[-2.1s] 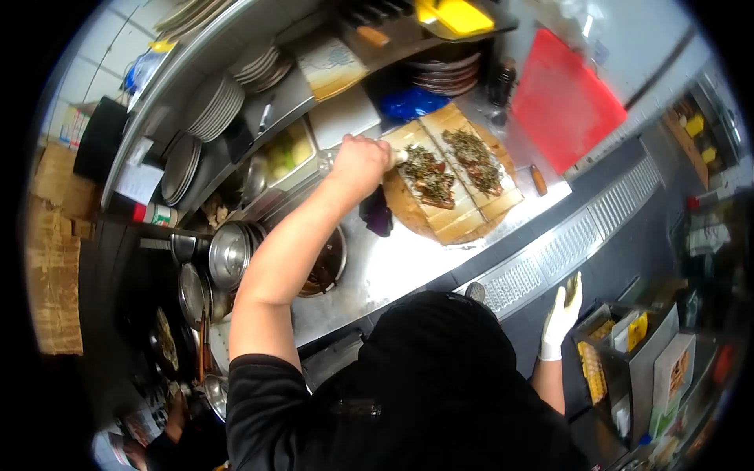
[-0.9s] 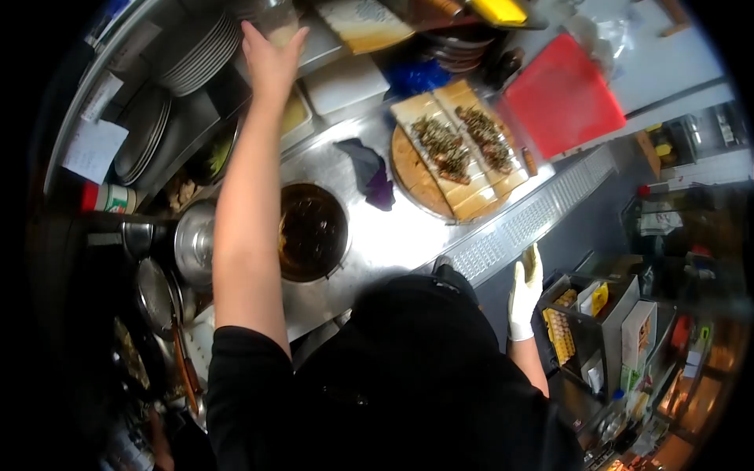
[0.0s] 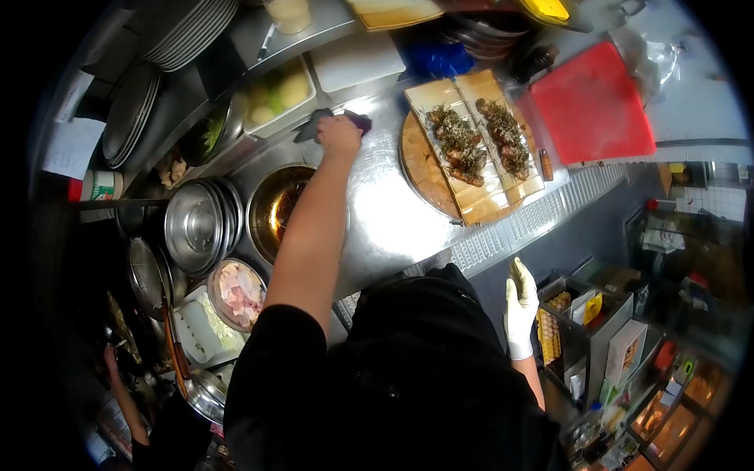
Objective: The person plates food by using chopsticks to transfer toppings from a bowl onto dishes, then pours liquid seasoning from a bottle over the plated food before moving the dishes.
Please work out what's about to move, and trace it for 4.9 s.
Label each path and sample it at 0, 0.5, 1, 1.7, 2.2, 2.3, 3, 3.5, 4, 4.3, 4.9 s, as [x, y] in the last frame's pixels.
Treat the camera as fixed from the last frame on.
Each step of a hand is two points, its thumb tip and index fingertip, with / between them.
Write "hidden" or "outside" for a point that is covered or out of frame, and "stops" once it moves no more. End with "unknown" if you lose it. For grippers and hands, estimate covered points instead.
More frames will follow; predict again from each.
purple and gray cloth: [333, 124] [357, 165] [388, 251] [296, 288] stops
metal bowl of dark sauce: [286, 212] [286, 212] [286, 212] [286, 212] [296, 197] [297, 189] stops
round ceramic dish with flower pattern: hidden hidden hidden hidden hidden hidden [534, 21] hidden hidden hidden [488, 27]
left hand: [355, 129]/[336, 121] [376, 175]/[364, 174] [404, 267]/[396, 255] [306, 295]/[285, 291] [295, 250]/[284, 239] [295, 241]/[285, 228] [421, 153]/[405, 130] [448, 9]/[435, 11] [482, 4]/[475, 9] outside/[476, 4] [413, 29]/[416, 31]
right hand: [509, 283]/[516, 264] [527, 280]/[532, 263] [510, 269]/[507, 251] [430, 258]/[419, 245] [423, 242]/[413, 221] [453, 207]/[446, 183] [556, 64]/[551, 52] [595, 257]/[596, 247] [586, 262]/[589, 252] [587, 267]/[589, 258] [599, 245]/[601, 233]

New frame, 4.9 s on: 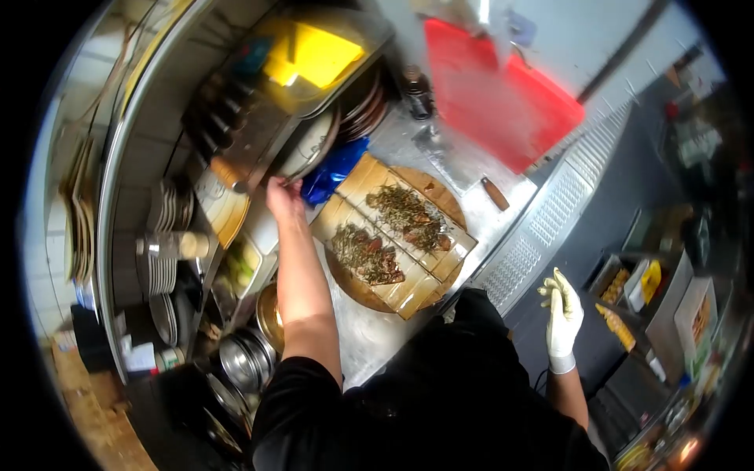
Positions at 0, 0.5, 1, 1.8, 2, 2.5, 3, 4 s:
round ceramic dish with flower pattern: [309, 144] [279, 302] [341, 445] outside outside outside outside outside
left hand: [278, 178]/[281, 178] [306, 334]/[288, 323] [366, 442]/[341, 431] outside outside outside outside outside
right hand: [556, 291]/[557, 273] [418, 265]/[399, 234] [353, 366]/[345, 354] outside/[456, 469] outside [403, 452]/[400, 440] [402, 450]/[404, 437] [431, 419]/[435, 405]

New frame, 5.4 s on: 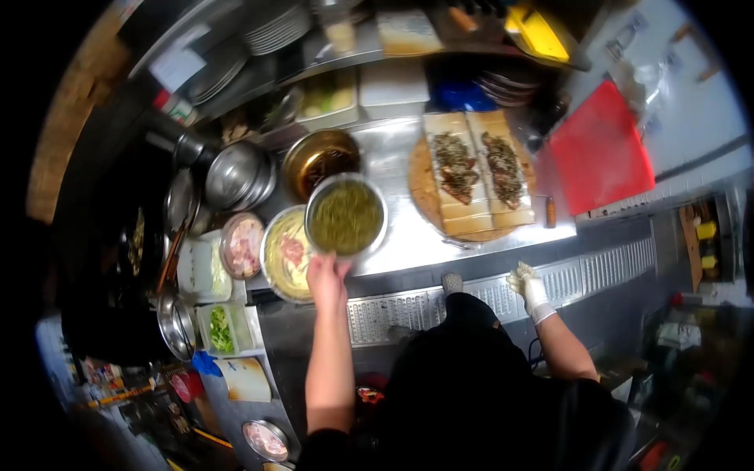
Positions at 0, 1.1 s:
small metal bowl of chopped greens: [346, 217] [400, 70]
left hand: [331, 253]/[329, 258] [451, 219]/[449, 217]
right hand: [519, 271]/[518, 264] [530, 215]/[523, 212]

